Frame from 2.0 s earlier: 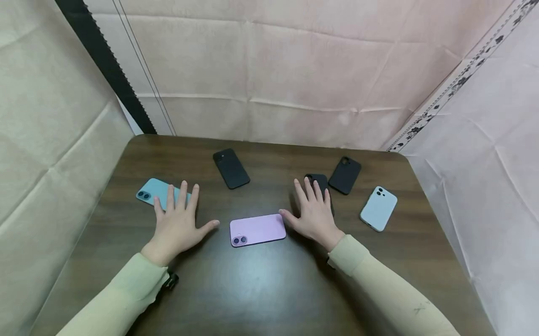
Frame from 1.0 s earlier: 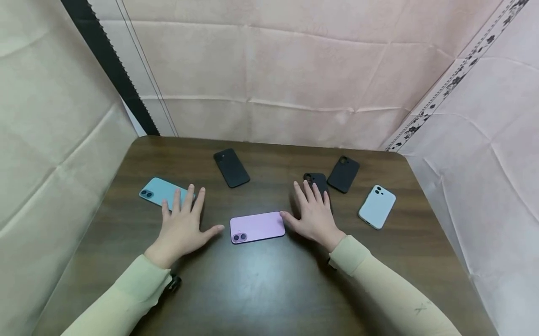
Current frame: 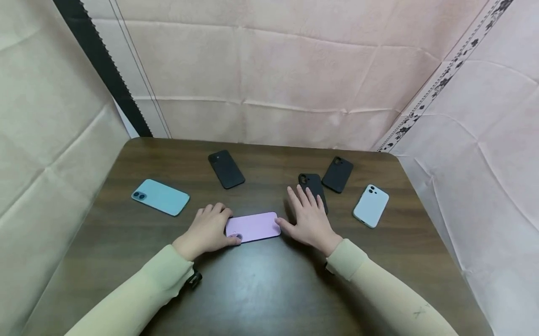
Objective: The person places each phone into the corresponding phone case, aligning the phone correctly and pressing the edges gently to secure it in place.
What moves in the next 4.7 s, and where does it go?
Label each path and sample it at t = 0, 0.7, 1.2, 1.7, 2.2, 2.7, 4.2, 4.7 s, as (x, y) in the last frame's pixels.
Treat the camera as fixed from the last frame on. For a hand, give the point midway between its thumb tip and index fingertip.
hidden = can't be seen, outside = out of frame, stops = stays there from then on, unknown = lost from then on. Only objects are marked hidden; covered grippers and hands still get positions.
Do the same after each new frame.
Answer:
purple phone: (253, 228) (257, 221) (258, 221) (257, 221) (255, 220) (255, 221) (252, 215) (245, 203)
left hand: (235, 228) (235, 227) (241, 219) (238, 220) (240, 219) (243, 217) (233, 199) (239, 198)

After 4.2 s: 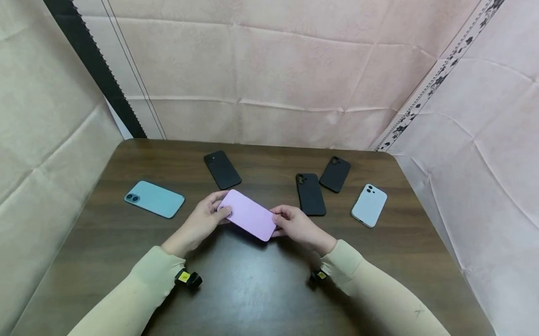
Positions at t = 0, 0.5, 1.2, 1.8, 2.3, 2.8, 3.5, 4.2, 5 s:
purple phone: (248, 216) (241, 203) (238, 205) (238, 213) (240, 218) stops
right hand: (267, 218) (259, 214) (259, 216) (296, 185) (307, 187) stops

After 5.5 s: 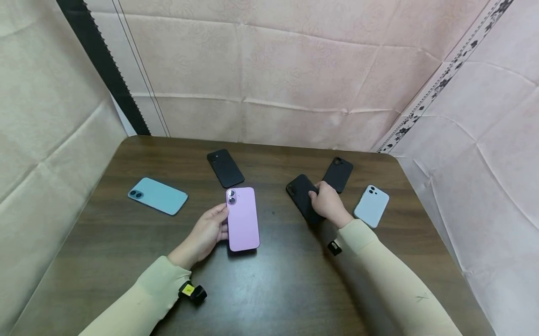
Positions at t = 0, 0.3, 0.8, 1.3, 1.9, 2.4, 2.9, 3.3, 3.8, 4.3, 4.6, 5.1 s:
purple phone: (243, 219) (242, 219) (241, 217) (242, 216) (246, 216) (250, 215) (252, 214) (253, 216) (253, 217) stops
black phone case: (307, 199) (307, 201) (299, 201) (280, 205) (269, 213) (270, 213) (266, 213) (264, 215) (261, 216) (257, 219) stops
right hand: (311, 189) (310, 190) (304, 191) (286, 198) (275, 206) (275, 207) (273, 208) (270, 210) (269, 209) (267, 209) stops

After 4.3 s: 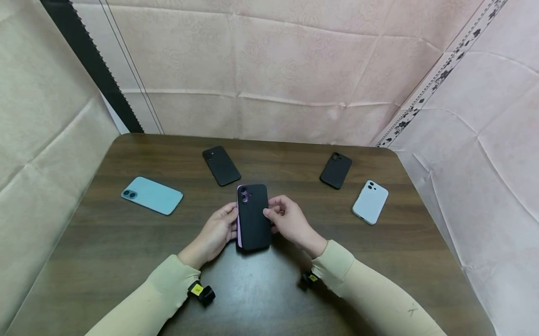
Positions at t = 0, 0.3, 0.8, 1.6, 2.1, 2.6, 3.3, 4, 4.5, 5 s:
purple phone: (251, 217) (252, 217) (253, 218) (252, 218) (254, 224) stops
left hand: (240, 205) (240, 206) (243, 207) (245, 209) (246, 213) stops

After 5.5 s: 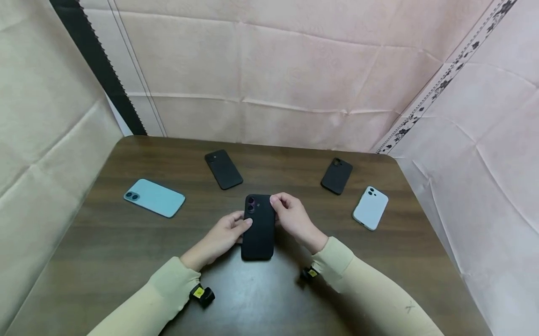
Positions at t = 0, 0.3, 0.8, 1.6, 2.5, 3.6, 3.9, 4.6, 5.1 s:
purple phone: (259, 227) (259, 225) (259, 226) (257, 227) (257, 233) (256, 235) (256, 236) (255, 238) (259, 232)
black phone case: (259, 227) (259, 225) (259, 226) (257, 227) (257, 233) (256, 235) (256, 236) (255, 238) (259, 232)
left hand: (251, 218) (252, 218) (251, 219) (251, 220) (246, 205) (244, 209) (244, 210) (243, 208) (248, 214)

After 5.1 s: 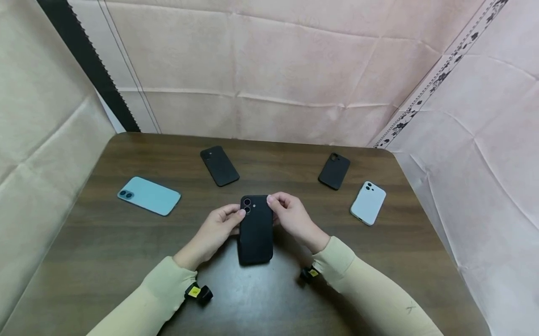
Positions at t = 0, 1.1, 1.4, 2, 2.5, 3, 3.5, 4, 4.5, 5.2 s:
purple phone: (256, 229) (260, 225) (261, 222) (260, 221) (262, 216) (261, 216) (261, 217) (264, 217) (264, 218) (256, 221)
black phone case: (256, 229) (260, 225) (261, 222) (260, 221) (262, 216) (261, 216) (261, 217) (264, 217) (264, 218) (256, 221)
left hand: (245, 211) (250, 220) (252, 226) (251, 226) (254, 231) (253, 233) (252, 235) (256, 237) (252, 243) (245, 220)
right hand: (264, 200) (270, 198) (273, 196) (272, 195) (276, 191) (275, 192) (275, 192) (277, 192) (276, 192) (268, 196)

